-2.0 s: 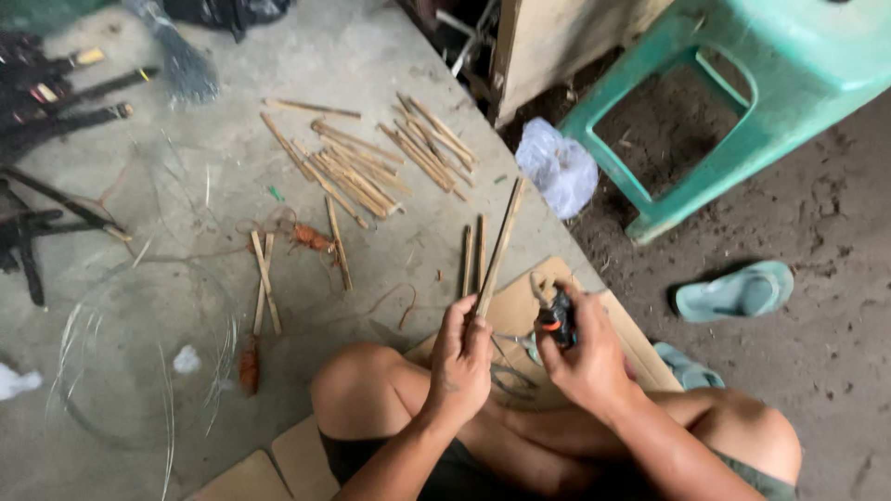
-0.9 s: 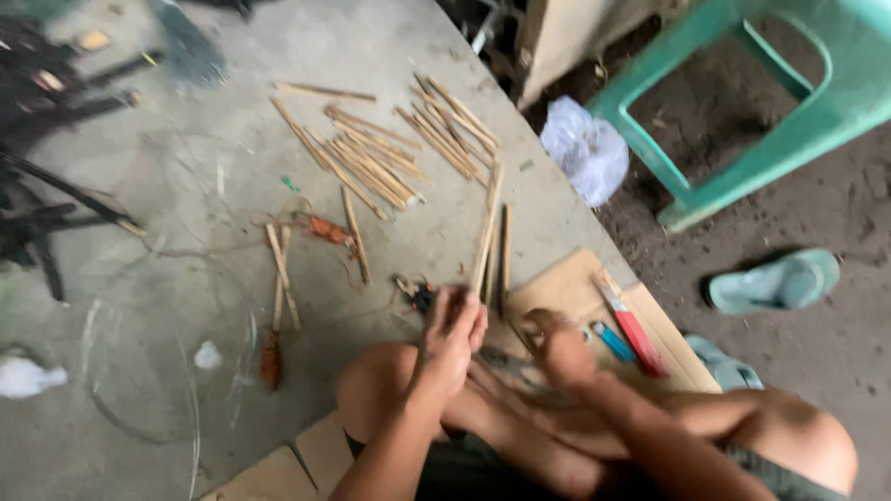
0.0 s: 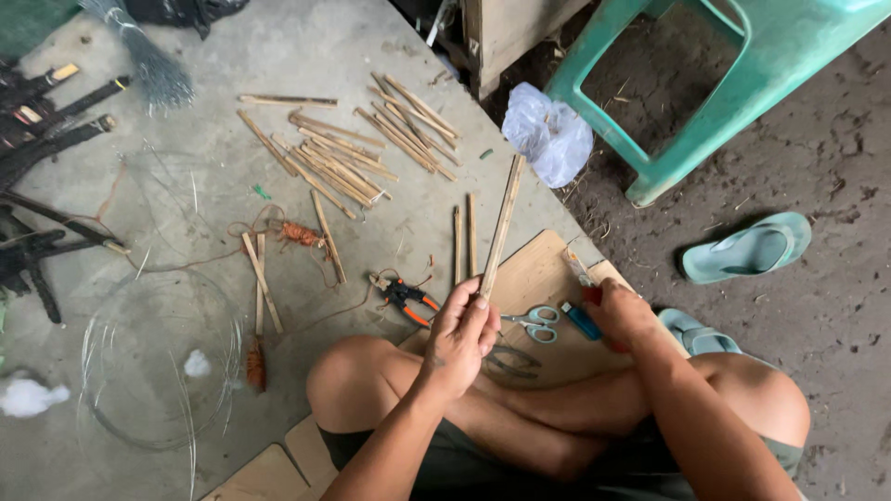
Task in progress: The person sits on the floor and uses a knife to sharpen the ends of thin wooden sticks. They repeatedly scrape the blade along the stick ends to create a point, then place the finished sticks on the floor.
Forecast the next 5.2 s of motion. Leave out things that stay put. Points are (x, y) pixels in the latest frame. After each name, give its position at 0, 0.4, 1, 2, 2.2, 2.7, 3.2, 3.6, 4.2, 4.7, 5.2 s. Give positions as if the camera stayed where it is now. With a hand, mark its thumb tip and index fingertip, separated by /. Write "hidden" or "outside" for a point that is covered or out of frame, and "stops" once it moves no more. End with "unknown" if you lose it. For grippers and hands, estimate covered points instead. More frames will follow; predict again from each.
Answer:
long bamboo stick: (501, 231) (524, 225) (534, 231) (549, 245) (565, 271) (546, 226) (540, 236) (554, 265) (541, 234) (541, 242) (559, 265)
red utility knife: (590, 288) (561, 306) (553, 292) (579, 270) (617, 226) (576, 292) (555, 304) (603, 235) (565, 293) (568, 282) (610, 234)
left hand: (484, 299)/(496, 285) (502, 298)/(512, 268) (514, 298)/(527, 288) (531, 318)/(540, 296) (547, 344)/(555, 320) (529, 308)/(532, 288) (529, 315)/(537, 290) (536, 342)/(544, 315) (517, 308)/(530, 295) (522, 314)/(525, 281) (536, 344)/(531, 310)
right hand: (588, 299)/(609, 283) (550, 313)/(557, 295) (542, 301)/(565, 293) (564, 279)/(586, 278) (613, 222)/(630, 228) (567, 304)/(584, 296) (541, 319)/(571, 312) (588, 243)/(610, 248) (552, 302)/(572, 295) (549, 293)/(576, 292) (597, 236)/(619, 241)

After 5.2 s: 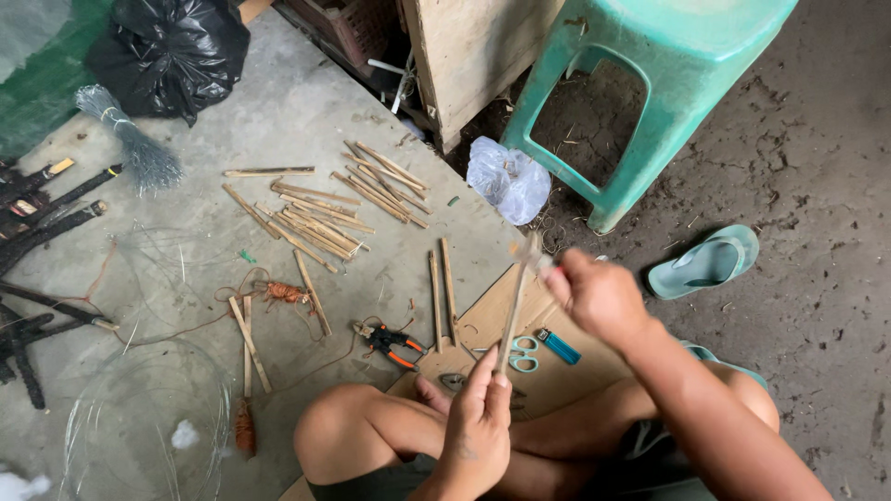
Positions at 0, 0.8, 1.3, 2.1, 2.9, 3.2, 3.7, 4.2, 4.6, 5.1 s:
long bamboo stick: (517, 303) (505, 286) (505, 305) (501, 302) (527, 322) (491, 298) (483, 294) (527, 328) (488, 292) (511, 316)
red utility knife: (557, 270) (534, 312) (562, 291) (561, 268) (570, 245) (563, 280) (511, 343) (567, 239) (542, 313) (548, 275)
left hand: (505, 380)/(499, 349) (490, 357)/(500, 331) (481, 358)/(498, 327) (479, 353)/(495, 330) (494, 381)/(515, 350) (471, 355)/(493, 330) (471, 340)/(481, 350) (491, 379)/(516, 361) (476, 346)/(490, 334) (496, 370)/(511, 342)
right hand: (545, 273)/(567, 275) (521, 322)/(542, 320) (550, 287)/(567, 295) (556, 269)/(576, 283) (560, 251)/(579, 260) (558, 272)/(571, 283) (496, 357)/(523, 349) (559, 241)/(582, 249) (533, 316)/(550, 318) (538, 281)/(558, 282)

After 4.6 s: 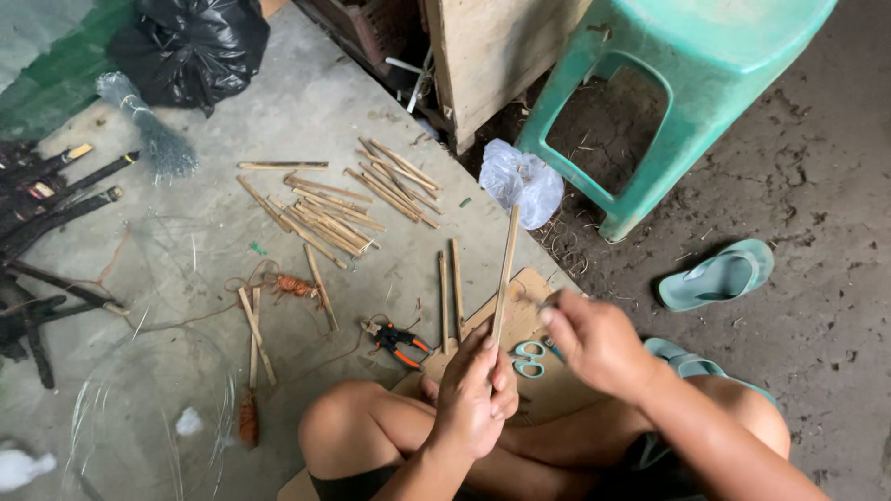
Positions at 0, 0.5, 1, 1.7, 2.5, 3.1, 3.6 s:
long bamboo stick: (501, 289) (522, 314) (507, 298) (509, 302) (524, 299) (518, 290) (521, 312)
red utility knife: (554, 313) (561, 275) (557, 311) (535, 320) (552, 295) (540, 328) (583, 247)
left hand: (486, 342)/(501, 331) (505, 367)/(521, 341) (486, 336)/(510, 321) (490, 350)/(509, 325) (505, 349)/(518, 317) (499, 342)/(513, 310) (495, 365)/(515, 331)
right hand: (545, 315)/(561, 319) (552, 281)/(572, 283) (548, 315)/(552, 314) (527, 333)/(545, 330) (539, 306)/(557, 307) (536, 335)/(554, 333) (575, 251)/(591, 268)

